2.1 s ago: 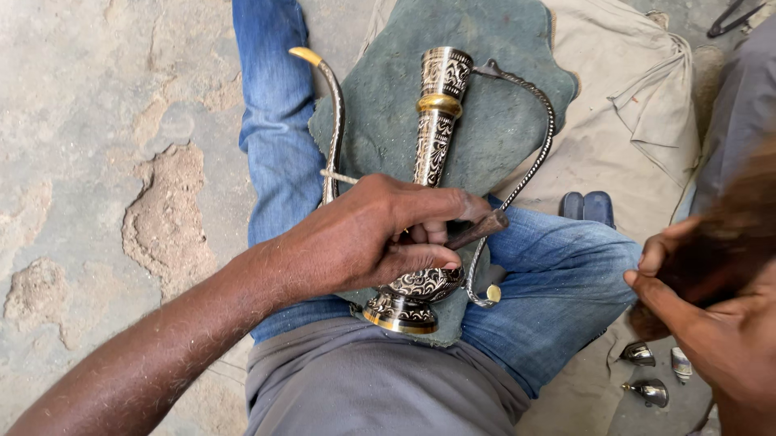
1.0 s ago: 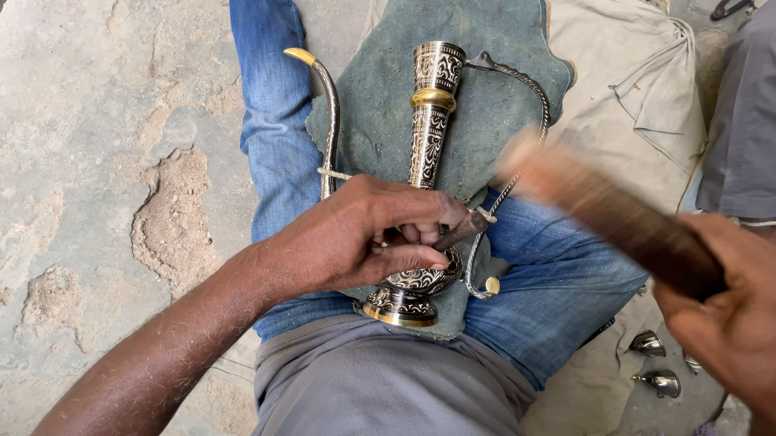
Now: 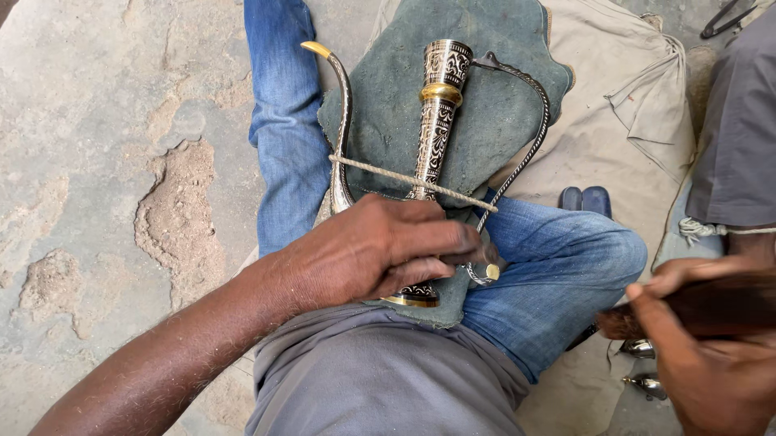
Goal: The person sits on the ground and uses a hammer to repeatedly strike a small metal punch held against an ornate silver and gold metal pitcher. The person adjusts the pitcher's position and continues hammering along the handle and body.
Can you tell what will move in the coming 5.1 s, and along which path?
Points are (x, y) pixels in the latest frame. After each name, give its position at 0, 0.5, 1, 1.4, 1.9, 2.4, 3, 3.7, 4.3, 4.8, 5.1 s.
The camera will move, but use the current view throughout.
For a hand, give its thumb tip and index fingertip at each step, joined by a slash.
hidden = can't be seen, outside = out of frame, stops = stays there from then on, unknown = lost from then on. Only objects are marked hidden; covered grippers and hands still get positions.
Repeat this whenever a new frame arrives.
ornate silver and gold pitcher: (427, 176) (427, 176) (427, 176) (427, 176) (427, 176) (427, 176) (557, 113) (474, 155) (461, 148) (440, 165) (430, 173)
small metal punch: (467, 256) (490, 277) (314, 175) (343, 189) (379, 273) (409, 326) hidden hidden (422, 166) (346, 204) (318, 201)
wooden stick hammer: (697, 309) (576, 308) (491, 349) stops
thin beige rope: (412, 182) (412, 182) (412, 182) (406, 186) (432, 263) (425, 296) (341, 238) (420, 250) (461, 175) (430, 192) (410, 203)
left hand: (458, 278)/(482, 241) (464, 290)/(510, 267) (332, 177)/(324, 162) (385, 211)/(361, 149) (414, 271)/(408, 241) (446, 319)/(437, 298) (423, 315)/(443, 284) (418, 276)/(395, 240) (442, 175)/(447, 149) (366, 186)/(367, 168) (351, 199)/(350, 179)
right hand: (638, 291)/(665, 271) (580, 323)/(602, 311) (555, 376)/(566, 350) (522, 253)/(527, 218) (517, 284)/(538, 279) (501, 189)/(523, 169) (660, 101)/(703, 42) (580, 187)/(569, 164) (541, 203)/(528, 179) (520, 208)/(499, 208) (501, 229)/(464, 231)

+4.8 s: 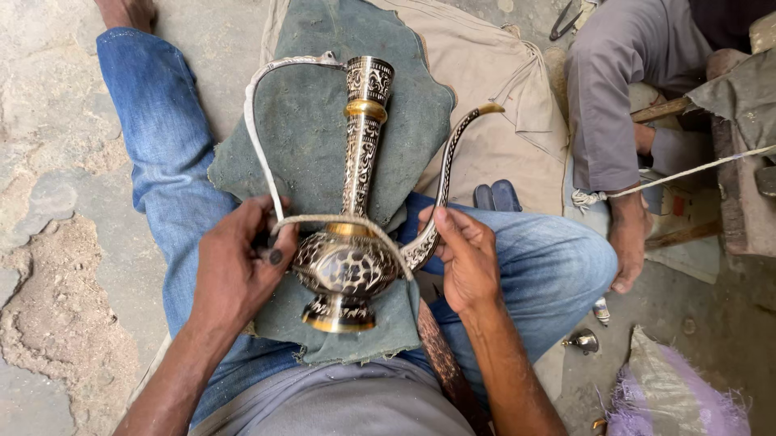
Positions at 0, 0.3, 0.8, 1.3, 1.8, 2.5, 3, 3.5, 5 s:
ornate silver and gold pitcher: (355, 197) (346, 210) (340, 194) stops
small metal punch: (269, 252) (237, 256) (374, 267) (437, 226) (449, 253) (444, 253) (447, 250) (453, 245) (208, 245)
wooden stick hammer: (445, 366) (445, 366) (433, 337) (490, 324) (553, 298) (515, 307) (518, 304) (562, 295) hidden
thin beige rope: (354, 220) (336, 236) (401, 267) stops
left hand: (286, 229)/(283, 210) (274, 245)/(268, 224) (349, 279)/(365, 258) (429, 256)/(442, 223) (430, 272)/(459, 245) (431, 271)/(457, 243) (433, 268)/(459, 241) (449, 264)/(479, 244) (238, 250)/(238, 230)
right hand: (441, 216)/(423, 220) (428, 240)/(396, 249) (423, 375)/(431, 316) (469, 333)/(469, 292) (499, 353)/(526, 303) (506, 365)/(529, 307) (510, 358)/(537, 290) (509, 316)/(546, 271) unknown

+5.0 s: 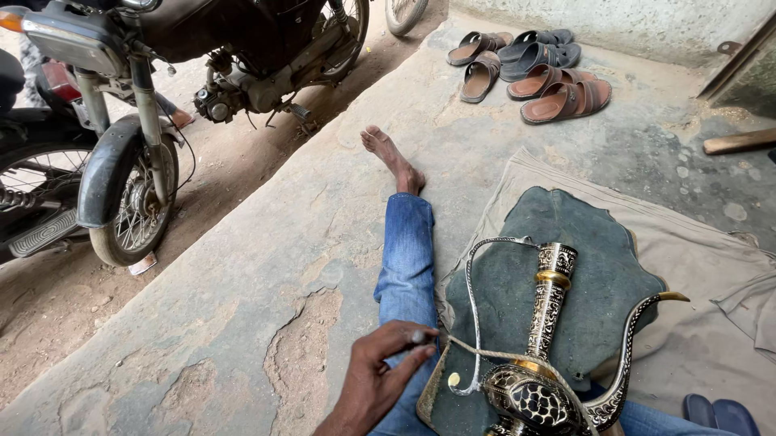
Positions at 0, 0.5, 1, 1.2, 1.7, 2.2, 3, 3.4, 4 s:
small metal punch: (409, 342) (443, 341) (460, 358) (478, 370) (565, 419) (573, 415) (565, 414) (569, 416) (574, 424)
left hand: (428, 354)/(432, 339) (453, 359)/(458, 354) (472, 383)/(466, 377) (488, 406)/(483, 394) outside/(575, 404) outside/(585, 405) outside/(572, 398) outside/(575, 400) outside/(582, 405)

